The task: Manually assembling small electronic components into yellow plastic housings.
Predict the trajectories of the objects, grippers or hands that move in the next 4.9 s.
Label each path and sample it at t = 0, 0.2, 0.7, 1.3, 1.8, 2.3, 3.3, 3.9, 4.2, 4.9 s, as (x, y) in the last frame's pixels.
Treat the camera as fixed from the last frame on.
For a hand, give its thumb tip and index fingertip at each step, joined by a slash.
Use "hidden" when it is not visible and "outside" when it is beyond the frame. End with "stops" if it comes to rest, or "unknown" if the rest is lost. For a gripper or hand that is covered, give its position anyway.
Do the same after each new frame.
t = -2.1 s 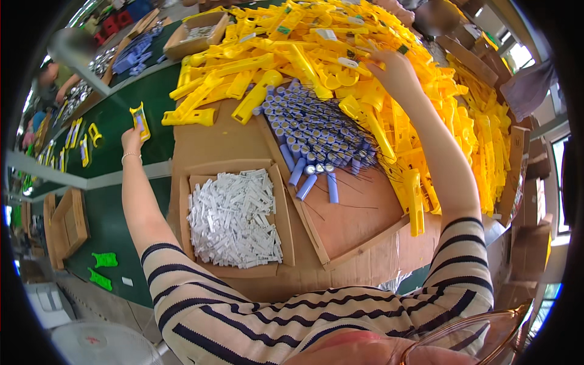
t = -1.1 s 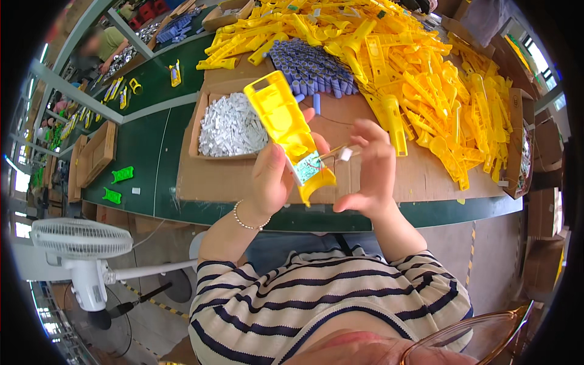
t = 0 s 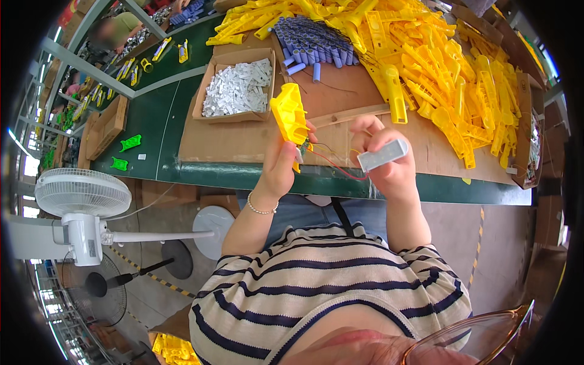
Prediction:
yellow plastic housing: (291, 120) (305, 129) (333, 148) (332, 163) (337, 156) (313, 136) (300, 138) (283, 139) (297, 134) (307, 136)
blue battery with wires: (317, 72) (317, 72) (317, 72) (317, 72) (317, 72) (317, 72) (317, 72) (333, 82) (329, 127) (310, 146)
left hand: (290, 140)/(300, 109) (301, 149)/(314, 129) (326, 165)/(334, 145) (317, 173)/(337, 174) (322, 159)/(347, 159) (304, 148)/(320, 136) (303, 152)/(308, 138) (287, 151)/(292, 134) (302, 146)/(305, 137) (314, 156)/(314, 141)
right hand: (381, 177)/(368, 147) (367, 151)/(354, 143) (355, 132)/(352, 131) (347, 148)/(338, 132) (357, 117)/(349, 116) (328, 158)/(333, 154) (338, 94)/(341, 95) (333, 86)/(331, 81) (332, 141)/(329, 118) (315, 157)/(319, 146)

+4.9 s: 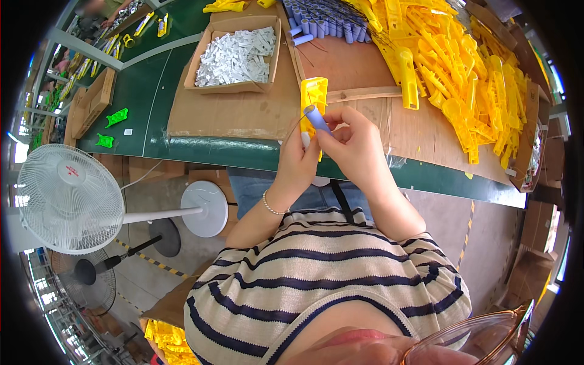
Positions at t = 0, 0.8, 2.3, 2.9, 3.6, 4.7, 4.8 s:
yellow plastic housing: (313, 109) (314, 115) (244, 149) (246, 151) (248, 139) stops
blue battery with wires: (318, 121) (318, 113) (236, 142) (239, 144) (242, 132) stops
left hand: (320, 133)/(320, 116) (321, 140)/(320, 119) (242, 152)/(251, 143) (245, 154)/(255, 145) (248, 141)/(256, 136) stops
right hand: (323, 135)/(326, 122) (321, 117)/(321, 113) (272, 56)/(271, 57) (274, 55)/(273, 52) unknown

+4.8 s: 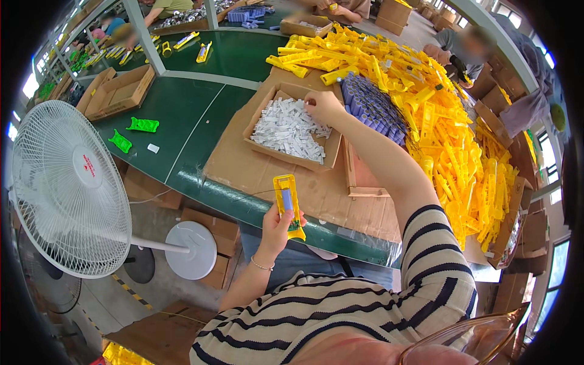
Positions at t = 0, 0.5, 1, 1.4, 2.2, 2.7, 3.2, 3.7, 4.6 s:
yellow plastic housing: (289, 206) (292, 204) (347, 218) (371, 219) (377, 216) (382, 221) (366, 196) (343, 147) (229, 64)
blue battery with wires: (287, 201) (288, 198) (328, 209) (349, 210) (360, 217) (358, 218) (359, 188) (329, 168) (223, 67)
small white plastic piece: (307, 102) (359, 151) (368, 187) (373, 194) (382, 208) (371, 196) hidden hidden hidden
left hand: (291, 209)/(296, 205) (291, 208)/(296, 201) (335, 223)/(338, 208) (351, 225)/(355, 213) (358, 229)/(353, 217) (356, 231)/(353, 220) (294, 186)/(352, 191) (330, 171)/(329, 156) (222, 63)/(209, 66)
right hand: (308, 109)/(306, 103) (362, 156)/(357, 145) (372, 197)/(372, 188) (361, 218)/(356, 210) (390, 211)/(395, 208) (378, 201)/(386, 192) (377, 193)/(370, 175) (339, 212)/(346, 177) (443, 104)/(448, 98)

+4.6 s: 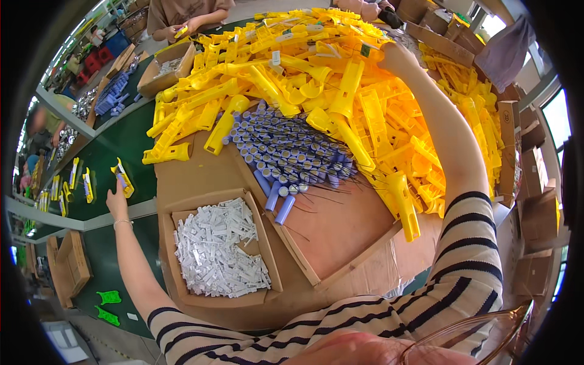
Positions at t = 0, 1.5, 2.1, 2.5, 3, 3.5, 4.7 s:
yellow plastic housing: (122, 178) outside stops
yellow plastic housing: (363, 50) (322, 364) (378, 322) (377, 319) (387, 331) (378, 322) (355, 307)
left hand: (117, 181)/(110, 189) outside/(346, 345) (367, 341)/(362, 311) (370, 342)/(366, 315) (369, 348)/(375, 325) (367, 340)/(375, 326) (355, 328)/(350, 298)
right hand: (381, 65)/(383, 51) (393, 353)/(386, 337) (409, 329)/(395, 330) (406, 322)/(395, 313) (414, 325)/(394, 318) (396, 303)/(380, 297) (361, 321)/(362, 316)

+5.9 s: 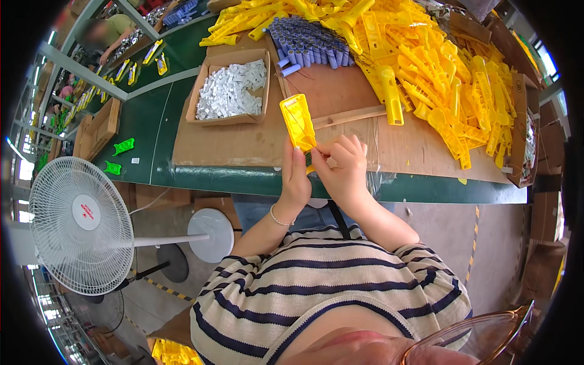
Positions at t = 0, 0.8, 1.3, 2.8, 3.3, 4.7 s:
yellow plastic housing: (299, 128) (286, 135) (283, 138) (298, 154) (249, 171) (275, 139)
blue battery with wires: hidden (344, 59) (335, 75) (295, 143) (242, 163) (278, 147)
left hand: (296, 150)/(301, 129) (291, 148)/(294, 136) (287, 149)/(290, 139) (300, 157)/(304, 147) (246, 174)/(244, 157) (279, 157)/(264, 143)
right hand: (316, 153)/(320, 152) (340, 73)/(343, 73) (331, 86)/(338, 87) (287, 145)/(287, 148) (264, 78)/(262, 78) (285, 137)/(280, 127)

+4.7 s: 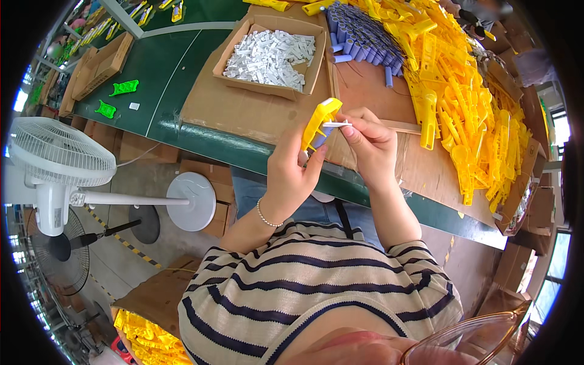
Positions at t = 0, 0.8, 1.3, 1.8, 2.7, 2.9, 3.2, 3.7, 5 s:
yellow plastic housing: (318, 126) (328, 134) (325, 143) (333, 166) (289, 69) (230, 9) (201, 9) (204, 5) (204, 5)
yellow plastic housing: hidden hidden hidden hidden hidden hidden hidden outside (412, 107)
blue battery with wires: (322, 135) (331, 139) (330, 144) (337, 158) (288, 80) (230, 13) (201, 11) (206, 7) hidden
left hand: (322, 147)/(310, 127) (333, 155)/(325, 137) (332, 160)/(327, 144) (339, 167)/(339, 159) (286, 79)/(288, 72) (229, 16)/(231, 17) (202, 13)/(200, 18) (201, 5)/(191, 4) (406, 97)/(425, 80)
right hand: (341, 129)/(338, 117) (351, 121)/(343, 119) (344, 121)/(350, 118) (347, 138)/(334, 123) (326, 140)/(340, 100) (371, 129)/(381, 98) (428, 73)/(428, 67) outside (358, 186)/(369, 134)

